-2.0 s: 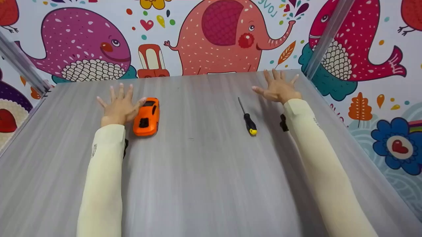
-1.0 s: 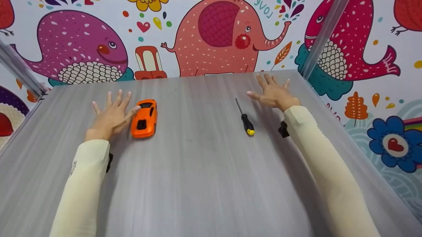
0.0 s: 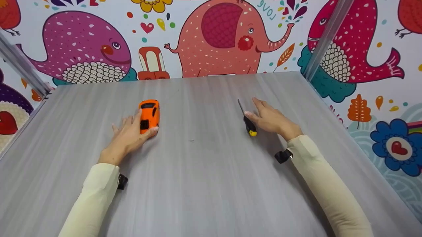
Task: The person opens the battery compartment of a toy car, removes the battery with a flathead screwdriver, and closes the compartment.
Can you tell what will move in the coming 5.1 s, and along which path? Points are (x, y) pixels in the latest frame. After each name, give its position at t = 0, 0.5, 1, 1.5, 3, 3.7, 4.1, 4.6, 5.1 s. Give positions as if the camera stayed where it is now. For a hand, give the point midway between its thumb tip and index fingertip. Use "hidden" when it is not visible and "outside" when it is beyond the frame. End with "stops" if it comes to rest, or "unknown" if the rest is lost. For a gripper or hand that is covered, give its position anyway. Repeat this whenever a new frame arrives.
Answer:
orange toy car: (150, 117) (149, 116) (150, 118) (161, 126) (168, 129) (177, 127) (182, 123) (186, 118) (189, 108)
left hand: (148, 121) (149, 122) (151, 126) (157, 135) (154, 127) (163, 129) (169, 128) (171, 123) (173, 117)
right hand: (248, 109) (233, 115) (209, 123) (189, 128) (179, 135) (195, 128) (201, 122) (205, 119) (210, 109)

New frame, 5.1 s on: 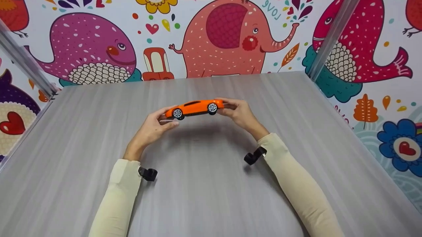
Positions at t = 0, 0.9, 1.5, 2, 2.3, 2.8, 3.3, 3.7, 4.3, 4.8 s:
orange toy car: (194, 109) (196, 105) (190, 111) (194, 109) (194, 106) (193, 104) (194, 108) (194, 111) (198, 113) (201, 115)
black battery cover: hidden (197, 108) (193, 113) (196, 111) (196, 108) (194, 107) (194, 111) (194, 113) (198, 116) (200, 118)
left hand: (178, 118) (176, 105) (170, 101) (174, 101) (180, 106) (184, 109) (186, 112) (187, 114) (191, 116) (194, 117)
right hand: (215, 109) (218, 101) (210, 112) (208, 115) (207, 114) (204, 114) (203, 119) (203, 120) (209, 107) (207, 111)

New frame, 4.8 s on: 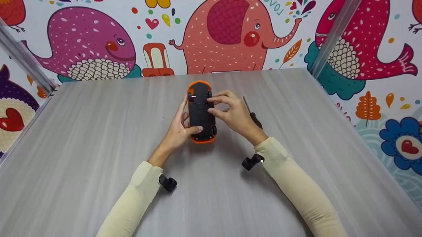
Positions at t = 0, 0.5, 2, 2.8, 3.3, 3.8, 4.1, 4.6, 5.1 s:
orange toy car: (202, 112) (202, 113) (201, 112) (201, 112) (201, 113) (202, 118) (202, 118) (198, 124) (197, 128)
black battery cover: (201, 115) (202, 116) (201, 115) (200, 113) (200, 112) (208, 104) (207, 106) (217, 102) (220, 111)
blue AA battery: hidden hidden hidden hidden hidden (201, 113) (195, 114) (197, 118) (196, 122)
blue AA battery: hidden hidden hidden hidden hidden (202, 118) (202, 118) (198, 123) (197, 126)
left hand: (195, 114) (196, 115) (195, 114) (193, 114) (193, 114) (195, 119) (194, 119) (190, 124) (190, 126)
right hand: (207, 108) (207, 111) (208, 111) (207, 110) (207, 110) (216, 101) (215, 103) (225, 99) (225, 106)

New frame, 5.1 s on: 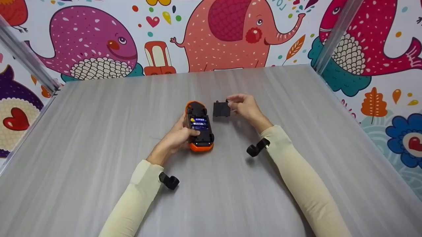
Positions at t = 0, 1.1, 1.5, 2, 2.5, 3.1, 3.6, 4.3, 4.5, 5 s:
black and yellow screwdriver: (255, 118) (255, 118) (255, 118) (255, 118) (252, 114) (245, 97) (220, 100) (203, 106) (203, 104) (192, 99)
right hand: (227, 104) (230, 109) (231, 107) (244, 111) (252, 118) (251, 104) (238, 104) (229, 111) (227, 110) (217, 107)

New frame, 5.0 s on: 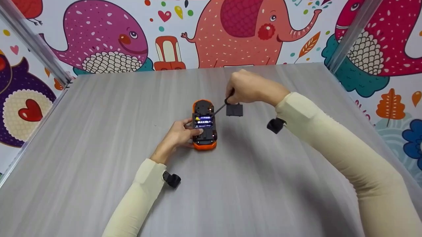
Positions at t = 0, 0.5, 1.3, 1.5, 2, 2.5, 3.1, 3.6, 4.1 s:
black and yellow screwdriver: (228, 100) (221, 99) (225, 99) (226, 99) (223, 99) (231, 98) (238, 100) (242, 103) (245, 106)
right hand: (227, 105) (220, 101) (223, 101) (223, 101) (222, 102) (229, 102) (237, 106) (241, 109) (244, 111)

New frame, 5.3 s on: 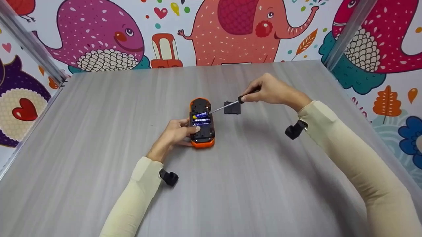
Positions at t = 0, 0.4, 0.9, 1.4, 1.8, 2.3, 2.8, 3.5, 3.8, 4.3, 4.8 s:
black and yellow screwdriver: (242, 99) (236, 105) (234, 104) (232, 104) (230, 101) (226, 101) (231, 100) (242, 107) (243, 112) (244, 107) (240, 103)
right hand: (241, 103) (235, 109) (233, 110) (231, 108) (229, 105) (224, 105) (229, 105) (242, 111) (244, 115) (243, 111) (238, 107)

